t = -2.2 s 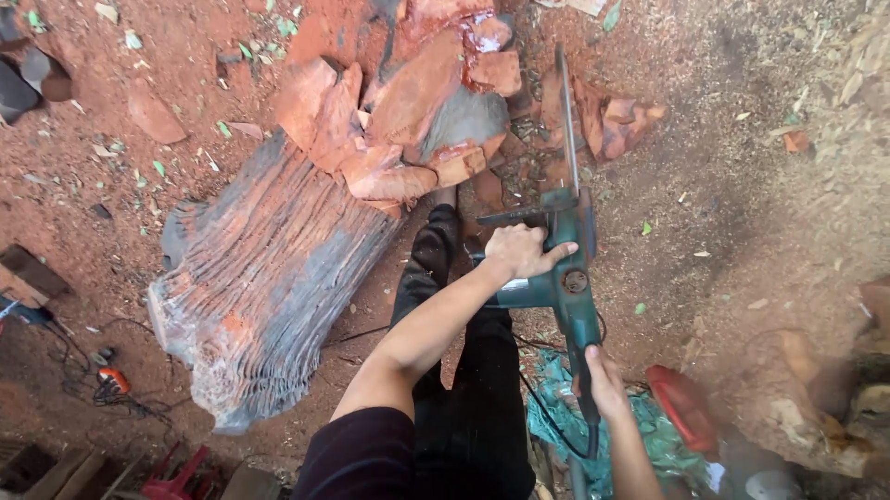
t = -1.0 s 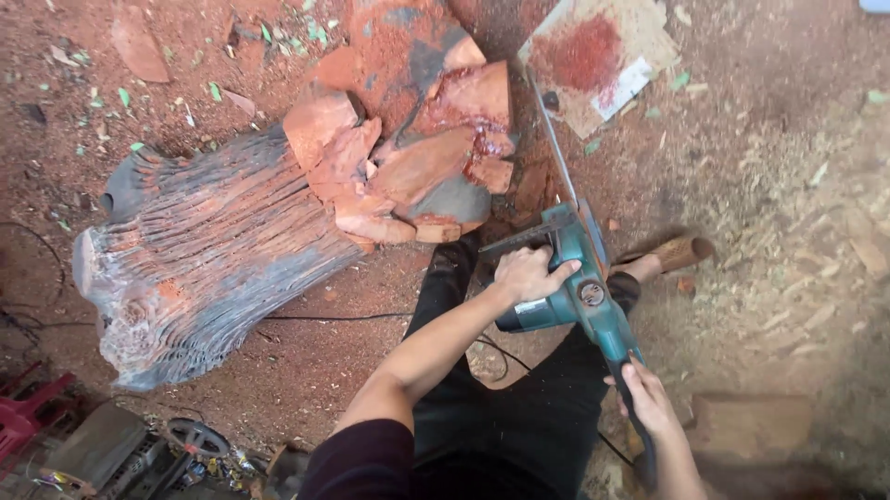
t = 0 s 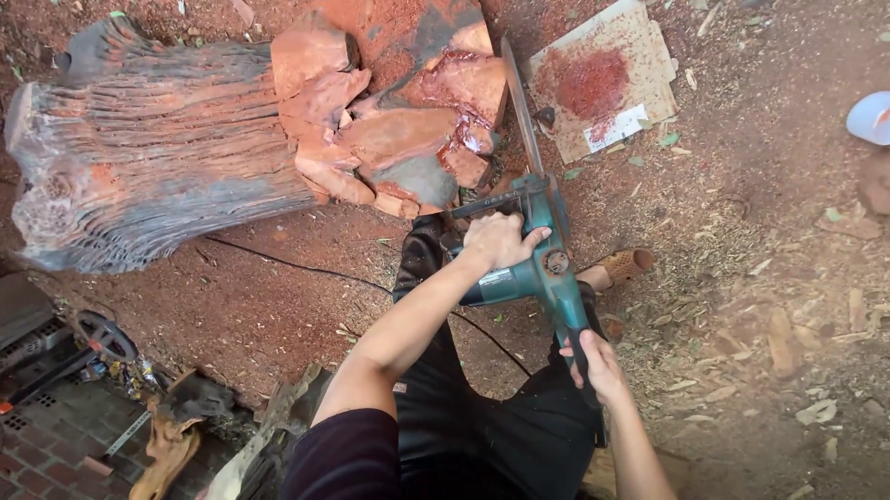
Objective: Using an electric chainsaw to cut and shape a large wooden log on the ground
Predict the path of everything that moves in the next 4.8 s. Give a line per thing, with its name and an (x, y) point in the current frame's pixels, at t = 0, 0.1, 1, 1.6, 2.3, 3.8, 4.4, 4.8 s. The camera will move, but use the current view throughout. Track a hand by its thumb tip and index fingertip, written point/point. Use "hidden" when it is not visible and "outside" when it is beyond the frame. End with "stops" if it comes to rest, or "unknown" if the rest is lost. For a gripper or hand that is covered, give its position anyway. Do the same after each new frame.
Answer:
teal electric chainsaw: (548, 244) (545, 245) (542, 245) (549, 263) (550, 259) (526, 255) (525, 253) (528, 262)
left hand: (546, 229)/(517, 233) (544, 229)/(515, 233) (541, 228)/(514, 232) (549, 248)/(519, 251) (540, 239)/(513, 238) (525, 238)/(494, 236) (525, 234)/(495, 236) (531, 244)/(497, 242)
right hand: (589, 325)/(565, 344) (588, 325)/(564, 345) (581, 322)/(559, 340) (582, 338)/(555, 365) (572, 363)/(573, 355) (554, 340)/(529, 358) (553, 332)/(527, 354) (552, 348)/(523, 373)

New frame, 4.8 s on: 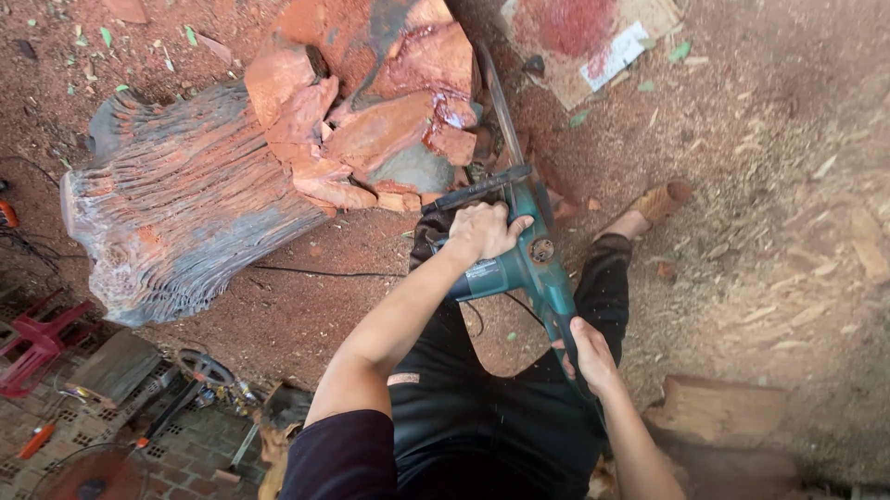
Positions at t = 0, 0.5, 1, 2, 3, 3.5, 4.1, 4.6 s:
teal electric chainsaw: (534, 233) (504, 246) (506, 247) (707, 248) (620, 159) (596, 93) (600, 83) (584, 82)
left hand: (529, 216)/(499, 220) (502, 224)/(478, 226) (502, 229)/(478, 227) (712, 270)/(660, 261) (570, 150)/(563, 170) (580, 65)/(560, 104) (582, 52)/(560, 98) (568, 56)/(550, 98)
right hand: (579, 316)/(555, 346) (541, 328)/(509, 348) (541, 330)/(514, 347) (779, 335)/(757, 340) (732, 229)/(728, 253) (691, 148)/(691, 178) (695, 127)/(698, 145) (679, 124)/(682, 171)

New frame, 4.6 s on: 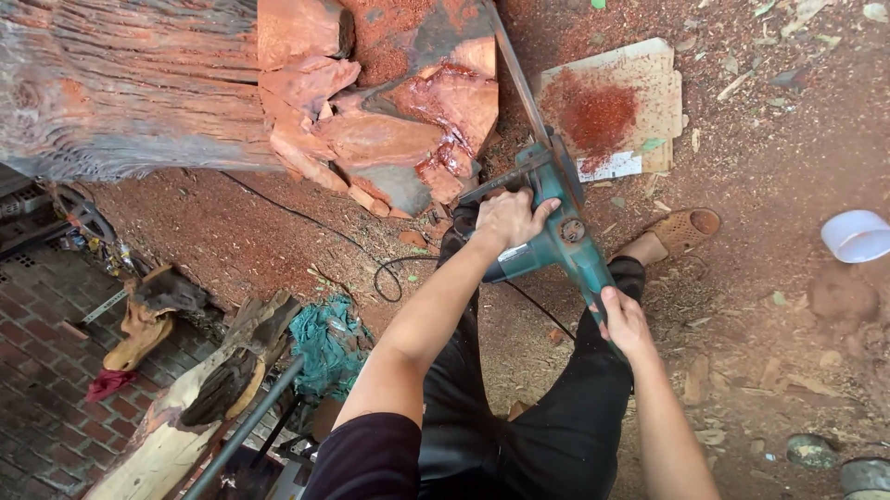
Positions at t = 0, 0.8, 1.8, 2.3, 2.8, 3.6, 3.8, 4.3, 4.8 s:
teal electric chainsaw: (560, 211) (560, 209) (581, 199) (588, 190) (593, 192) (594, 183) (596, 173) (603, 138) (579, 127)
left hand: (555, 199)/(529, 208) (554, 196)/(530, 203) (574, 186)/(548, 195) (578, 175)/(554, 184) (584, 178)/(560, 186) (573, 172)/(558, 185) (575, 162)/(560, 176) (577, 129)/(562, 148) (532, 112)/(539, 140)
right hand: (607, 285)/(593, 314) (606, 280)/(591, 309) (636, 269)/(622, 303) (646, 260)/(635, 294) (656, 263)/(641, 299) (668, 255)/(657, 289) (676, 242)/(669, 277) (694, 204)/(695, 241) (693, 200)/(696, 253)

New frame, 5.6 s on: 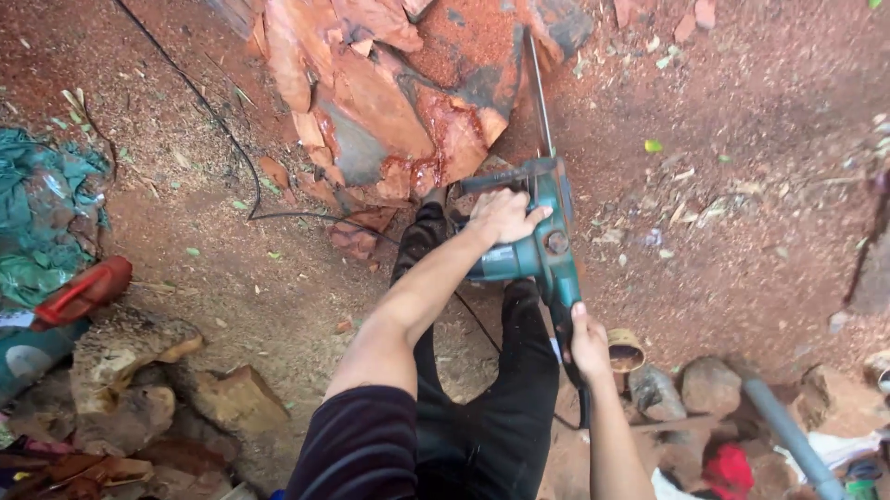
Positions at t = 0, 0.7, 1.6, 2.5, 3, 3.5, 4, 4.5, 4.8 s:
teal electric chainsaw: (552, 225) (559, 219) (598, 169) (575, 104) (570, 124) (576, 146) (572, 149) (569, 184) (545, 197)
left hand: (548, 212)/(524, 215) (554, 202)/(532, 210) (592, 153)/(565, 165) (559, 80)/(540, 103) (553, 100)/(537, 126) (563, 121)/(542, 141) (562, 126)/(540, 143) (561, 157)/(537, 175) (537, 169)/(515, 186)
right hand: (581, 304)/(559, 331) (594, 300)/(575, 331) (653, 241)/(641, 279) (649, 178)/(634, 225) (640, 201)/(632, 247) (635, 234)/(623, 273) (634, 231)/(617, 269) (623, 269)/(599, 306) (589, 287)/(570, 320)

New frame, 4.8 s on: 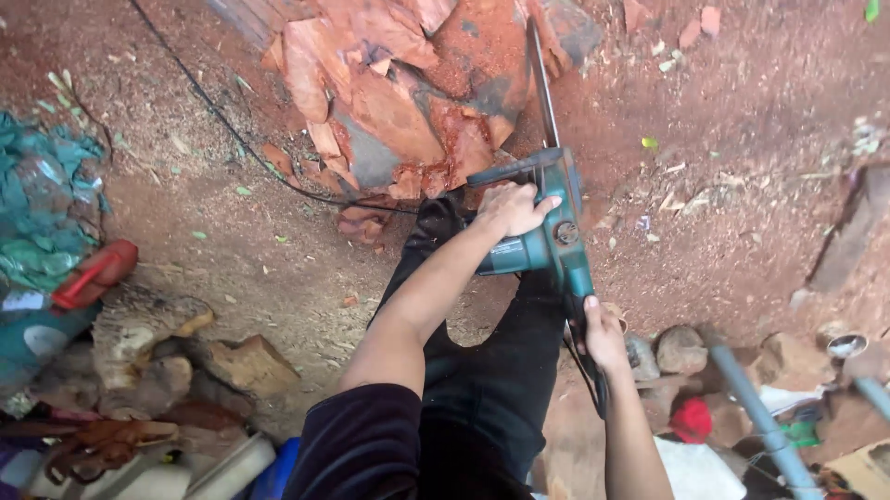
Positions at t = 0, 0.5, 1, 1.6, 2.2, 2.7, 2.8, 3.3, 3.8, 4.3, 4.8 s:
teal electric chainsaw: (559, 215) (541, 228) (533, 243) (525, 254) (519, 268) (520, 246) (520, 245) (524, 246) (538, 210) (581, 170) (640, 85)
left hand: (556, 198)/(532, 205) (540, 212)/(514, 217) (534, 227)/(507, 230) (524, 242)/(501, 241) (523, 260)/(499, 257) (520, 234)/(495, 233) (518, 231)/(494, 233) (521, 232)/(496, 234) (529, 194)/(506, 203) (559, 155)/(546, 175) (625, 65)/(595, 103)
right hand: (592, 296)/(573, 321) (565, 304)/(549, 324) (552, 322)/(534, 339) (538, 333)/(518, 350) (531, 345)/(508, 364) (533, 323)/(522, 334) (531, 322)/(525, 332) (533, 325)/(531, 338) (562, 295)/(562, 312) (643, 262)/(642, 277) (750, 140)/(754, 160)

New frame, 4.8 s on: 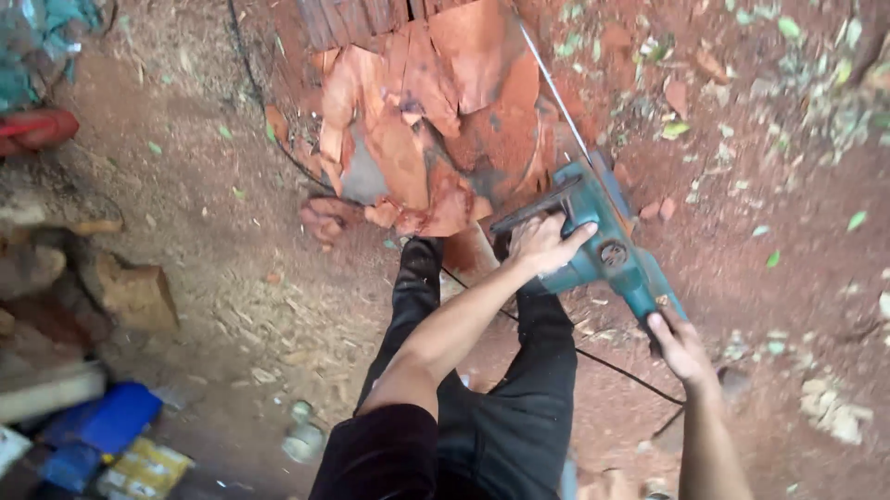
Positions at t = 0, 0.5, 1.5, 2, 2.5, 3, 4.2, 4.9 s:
teal electric chainsaw: (599, 237) (674, 243) (645, 161) (656, 153) (666, 148) (673, 151) (660, 170) (652, 178)
left hand: (594, 226)/(563, 234) (670, 246)/(637, 250) (613, 155)/(599, 178) (624, 146)/(618, 169) (646, 140)/(628, 172) (657, 141)/(635, 173) (655, 155)/(626, 187) (643, 166)/(616, 193)
right hand: (652, 315)/(649, 330) (754, 313)/(749, 324) (757, 233)/(768, 251) (768, 216)/(781, 220) (771, 208)/(773, 238) (773, 215)/(777, 241) (738, 231)/(746, 248) (727, 244)/(730, 256)

